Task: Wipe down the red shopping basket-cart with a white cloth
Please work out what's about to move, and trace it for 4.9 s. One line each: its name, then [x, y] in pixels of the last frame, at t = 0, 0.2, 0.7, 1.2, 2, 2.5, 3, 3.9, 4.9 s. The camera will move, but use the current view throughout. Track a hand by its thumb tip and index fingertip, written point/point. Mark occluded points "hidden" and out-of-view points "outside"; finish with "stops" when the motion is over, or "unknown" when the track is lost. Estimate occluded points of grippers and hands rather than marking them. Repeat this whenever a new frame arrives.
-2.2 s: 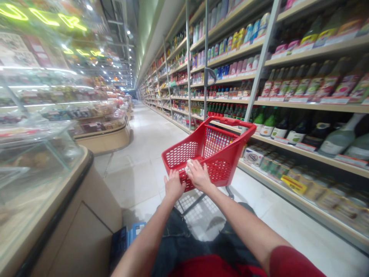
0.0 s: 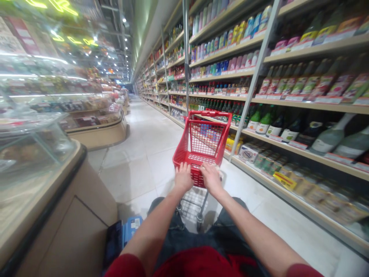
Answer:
crumpled white cloth: [203, 168] [205, 169] [205, 168] [204, 169] [195, 168] [200, 170] [204, 166] [194, 168] [201, 181]
left hand: [192, 179]/[190, 165] [190, 178]/[188, 164] [199, 170]/[199, 162] [200, 169]/[207, 166] [186, 177]/[188, 165] [191, 176]/[192, 169] [193, 174]/[194, 161] [189, 175]/[191, 159] [185, 182]/[190, 168]
right hand: [204, 173]/[198, 168] [207, 172]/[202, 166] [212, 169]/[210, 161] [201, 171]/[206, 160] [203, 171]/[195, 163] [204, 174]/[197, 166] [206, 171]/[201, 161] [201, 172]/[194, 164] [199, 186]/[193, 182]

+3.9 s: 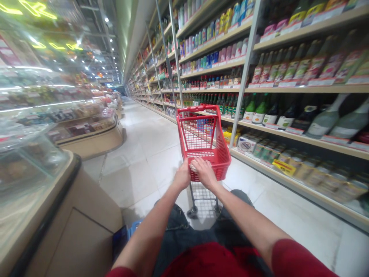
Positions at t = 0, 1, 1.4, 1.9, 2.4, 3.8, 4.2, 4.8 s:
red shopping basket-cart: [202, 143] [203, 143] [204, 143] [205, 142] [204, 142] [200, 147] [194, 151] [181, 153]
crumpled white cloth: [193, 166] [201, 178] [208, 169] [226, 167] [217, 166] [215, 167] [220, 166] [209, 169]
left hand: [188, 173]/[189, 157] [185, 181]/[188, 166] [198, 190]/[201, 177] [206, 186]/[210, 174] [201, 186]/[204, 174] [191, 169]/[190, 168] [200, 173]/[195, 173] [196, 180]/[196, 171]
right hand: [200, 170]/[193, 162] [200, 183]/[194, 180] [211, 175]/[205, 171] [229, 172]/[223, 166] [221, 174]/[215, 167] [214, 169]/[214, 160] [220, 170]/[218, 162] [214, 172]/[210, 164]

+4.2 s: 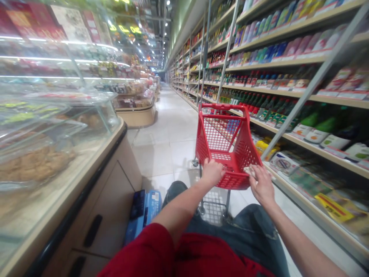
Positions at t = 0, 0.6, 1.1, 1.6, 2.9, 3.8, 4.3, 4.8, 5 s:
red shopping basket-cart: [226, 147] [211, 145] [206, 145] [204, 146] [206, 144] [205, 144] [206, 144] [211, 145] [211, 145]
crumpled white cloth: [250, 172] [236, 170] [240, 171] [246, 173] [237, 176] [228, 162] [240, 162] [230, 161] [231, 154]
left hand: [226, 171]/[220, 169] [220, 175]/[222, 167] [215, 168]/[217, 157] [222, 172]/[225, 160] [223, 172]/[227, 158] [215, 165]/[217, 152] [239, 167]/[241, 159] [228, 160]/[229, 158] [223, 152]/[225, 147]
right hand: [249, 175]/[249, 166] [241, 175]/[239, 166] [241, 173]/[240, 168] [247, 177]/[246, 169] [240, 184]/[234, 177] [234, 170]/[227, 161] [234, 169]/[240, 154] [246, 179]/[244, 166] [244, 180]/[243, 167]

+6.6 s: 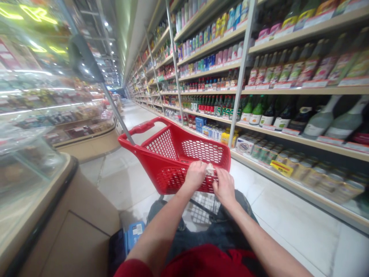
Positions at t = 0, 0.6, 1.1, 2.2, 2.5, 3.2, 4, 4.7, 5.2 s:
red shopping basket-cart: [179, 156] [181, 157] [186, 161] [184, 160] stops
crumpled white cloth: [209, 168] [194, 165] [176, 162] [185, 161] [173, 156] [189, 161] [199, 160] [208, 169] [212, 167]
left hand: [205, 170]/[205, 166] [192, 166]/[191, 162] [172, 162]/[175, 156] [180, 162]/[183, 157] [171, 158]/[172, 152] [186, 162]/[187, 157] [201, 168]/[202, 159] [191, 172]/[191, 159] [191, 171]/[191, 159]
right hand: [216, 180]/[215, 168] [224, 173]/[220, 169] [214, 175]/[211, 165] [214, 175]/[210, 164] [213, 175]/[210, 163] [213, 176]/[210, 165] [203, 167]/[200, 157] [210, 168]/[207, 162] [216, 171]/[210, 164]

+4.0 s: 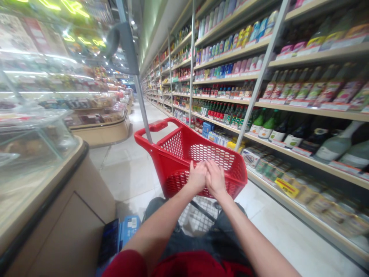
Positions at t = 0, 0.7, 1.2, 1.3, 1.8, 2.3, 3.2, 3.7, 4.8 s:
crumpled white cloth: [205, 165] [213, 175] [217, 174] [226, 176] [222, 174] [230, 175] [234, 174] [231, 170] [209, 163]
left hand: [206, 172]/[208, 164] [196, 176]/[197, 162] [196, 174]/[198, 162] [195, 174]/[197, 162] [197, 173]/[199, 161] [198, 173]/[199, 161] [185, 167]/[185, 155] [182, 165]/[181, 151] [175, 160]/[176, 148]
right hand: [208, 173]/[206, 162] [215, 174]/[213, 168] [221, 178]/[216, 170] [228, 179]/[224, 172] [225, 178]/[220, 169] [220, 175]/[219, 168] [234, 178]/[230, 169] [231, 172]/[228, 165] [203, 161]/[199, 155]

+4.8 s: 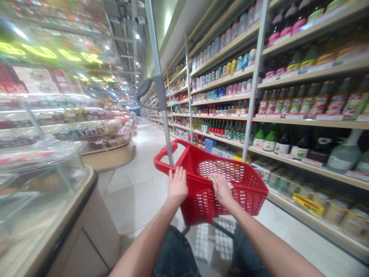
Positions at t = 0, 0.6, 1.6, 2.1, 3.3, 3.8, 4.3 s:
crumpled white cloth: [221, 183] [203, 177] [178, 165] [207, 176] [243, 184] [253, 185] [257, 182]
left hand: [187, 184]/[186, 170] [183, 184]/[183, 170] [173, 179]/[174, 166] [175, 178]/[176, 166] [203, 187]/[204, 175] [206, 190]/[207, 175] [208, 191]/[209, 177]
right hand: [214, 182]/[209, 175] [202, 178]/[198, 172] [177, 167]/[175, 160] [195, 178]/[193, 168] [229, 183]/[224, 175] [240, 186]/[234, 175] [258, 188]/[253, 177]

